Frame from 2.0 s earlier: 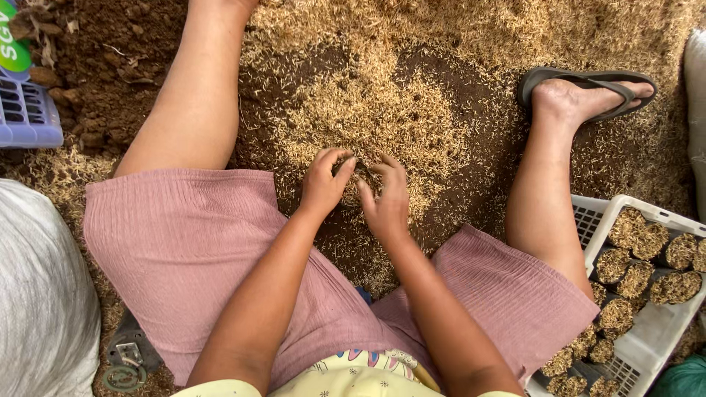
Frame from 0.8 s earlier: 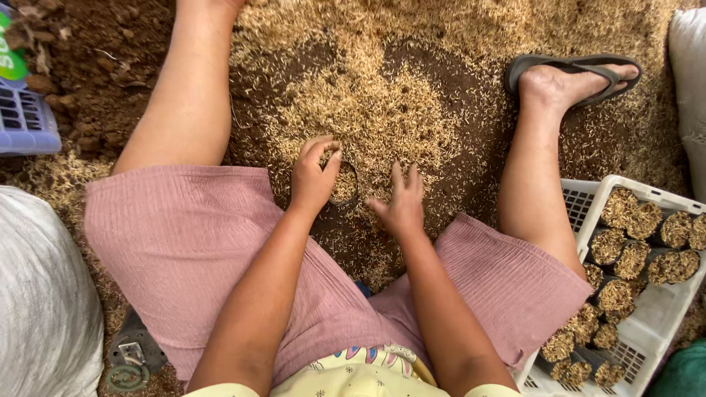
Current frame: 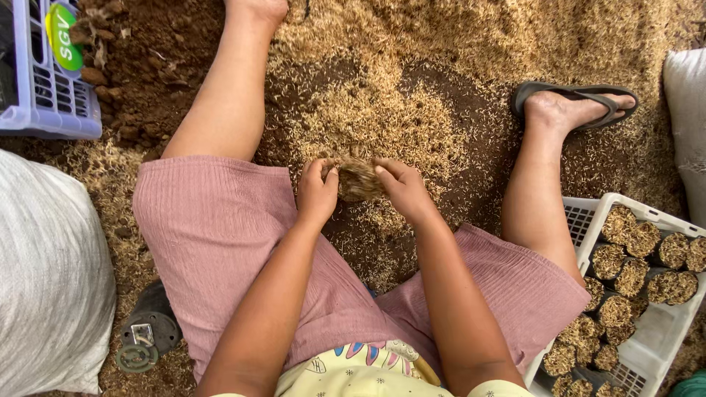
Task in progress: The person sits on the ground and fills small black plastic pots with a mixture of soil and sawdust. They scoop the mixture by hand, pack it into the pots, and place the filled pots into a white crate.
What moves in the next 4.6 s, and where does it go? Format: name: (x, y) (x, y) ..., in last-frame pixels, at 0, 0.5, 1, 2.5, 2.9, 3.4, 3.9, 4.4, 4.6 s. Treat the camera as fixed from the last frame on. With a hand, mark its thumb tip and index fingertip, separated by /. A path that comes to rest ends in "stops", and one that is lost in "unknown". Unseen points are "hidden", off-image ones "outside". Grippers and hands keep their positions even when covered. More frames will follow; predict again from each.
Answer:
left hand: (335, 170)/(331, 161) (338, 175)/(336, 164) (343, 182)/(323, 173) (337, 179)/(328, 170) (332, 176)/(323, 167) (334, 176)/(322, 170) (333, 174)/(325, 158) (331, 172)/(328, 158) (328, 168)/(323, 158)
right hand: (381, 172)/(377, 167) (358, 189)/(359, 182) (342, 191)/(368, 167) (375, 169)/(379, 145) (384, 184)/(385, 172) (352, 177)/(348, 169) (378, 156)/(375, 156) (350, 177)/(359, 158) (351, 172)/(353, 159)

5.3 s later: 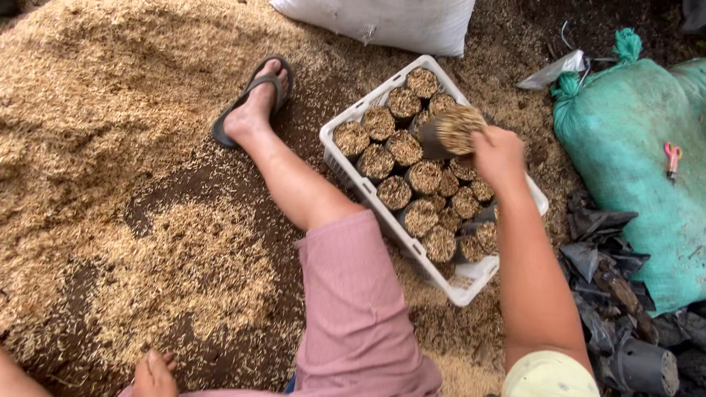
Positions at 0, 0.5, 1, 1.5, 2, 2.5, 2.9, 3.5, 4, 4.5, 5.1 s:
small black plastic pot: (452, 131) (471, 121) (417, 170) stops
right hand: (473, 133)/(465, 139) (483, 126)/(479, 136) (326, 70)/(323, 78) (179, 337)/(190, 340) outside (74, 283)/(67, 249) (48, 322)/(47, 273) (38, 220)/(69, 189) (50, 230)/(83, 205) (41, 231)/(73, 209) (109, 265)/(132, 250)

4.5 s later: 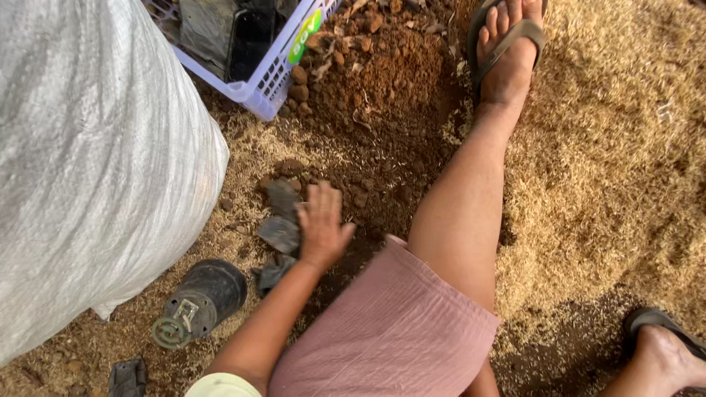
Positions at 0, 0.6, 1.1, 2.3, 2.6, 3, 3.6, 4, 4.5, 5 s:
flattened black plastic bag: (282, 197) (247, 166) (247, 131) stops
left hand: (353, 221)/(334, 183) (311, 184)/(292, 155) (296, 179)/(281, 155) (416, 162)/(419, 138) (427, 198)/(443, 166) (468, 241)/(456, 208) (496, 261)/(455, 269) (522, 284)/(507, 255) (504, 279)/(487, 271) (502, 279)/(490, 280)
right hand: (623, 276)/(616, 270) (554, 298)/(545, 291) (480, 286)/(471, 279) (465, 207)/(485, 184) (456, 264)/(467, 246) (557, 325)/(572, 321) (539, 293)/(521, 291) (541, 305)/(552, 300) (457, 306)/(457, 295) (538, 298)/(516, 304)

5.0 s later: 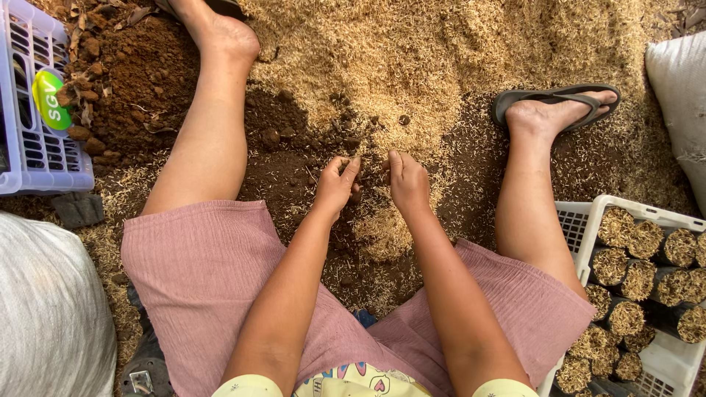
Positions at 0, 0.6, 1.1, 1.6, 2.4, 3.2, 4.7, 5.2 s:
left hand: (358, 160)/(358, 168) (358, 164)/(359, 160) (366, 155)/(363, 143) (291, 186)/(266, 179) (296, 201)/(287, 192) (309, 79)/(306, 82) (338, 165)/(314, 137) (373, 157)/(360, 147)
right hand: (391, 153)/(388, 169) (386, 143)/(403, 135) (376, 162)/(379, 159) (424, 176)/(423, 172) (406, 274)/(421, 264) (407, 261)/(415, 257) (402, 127)/(402, 132) (384, 162)/(393, 156)

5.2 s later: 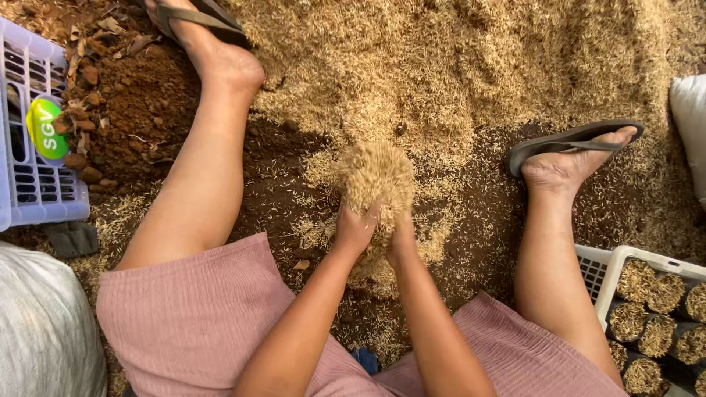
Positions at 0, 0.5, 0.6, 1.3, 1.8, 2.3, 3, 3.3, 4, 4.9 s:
left hand: (382, 198)/(368, 184) (348, 151)/(326, 142) (335, 139)/(306, 123) (344, 184)/(323, 168) (360, 180)/(334, 181) (360, 239)/(338, 227) (340, 277)/(306, 256) (359, 247)/(334, 245) (375, 203)/(363, 197) (362, 207)/(355, 186)
right hand: (393, 201)/(402, 191) (427, 140)/(424, 140) (429, 127)/(424, 124) (408, 178)/(419, 162) (409, 177)/(405, 187) (392, 233)/(400, 233) (407, 290)/(428, 292) (376, 250)/(374, 256) (409, 197)/(407, 190) (419, 190)/(413, 192)

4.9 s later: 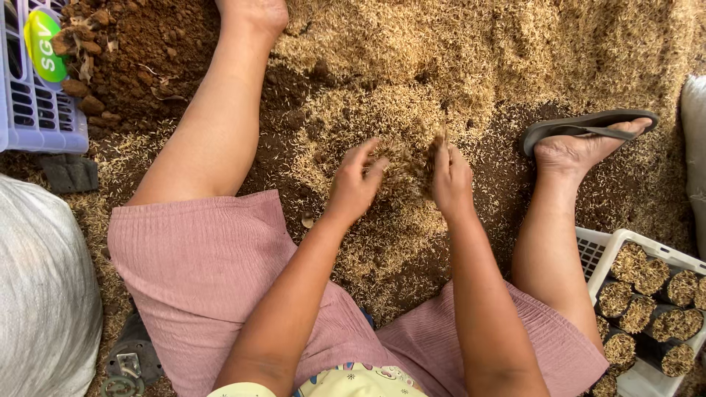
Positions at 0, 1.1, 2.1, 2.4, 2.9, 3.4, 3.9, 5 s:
left hand: (377, 166)/(371, 145) (310, 142)/(301, 126) (386, 155)/(390, 169) (401, 162)/(400, 172) (414, 152)/(407, 117) (329, 175)/(294, 154) (414, 150)/(390, 117) (400, 187)/(372, 166)
right hand: (435, 156)/(428, 157) (400, 154)/(395, 142) (416, 162)/(409, 151) (402, 176)/(405, 167) (468, 173)/(468, 168) (490, 116)/(501, 94) (416, 139)/(439, 128) (403, 181)/(416, 178)

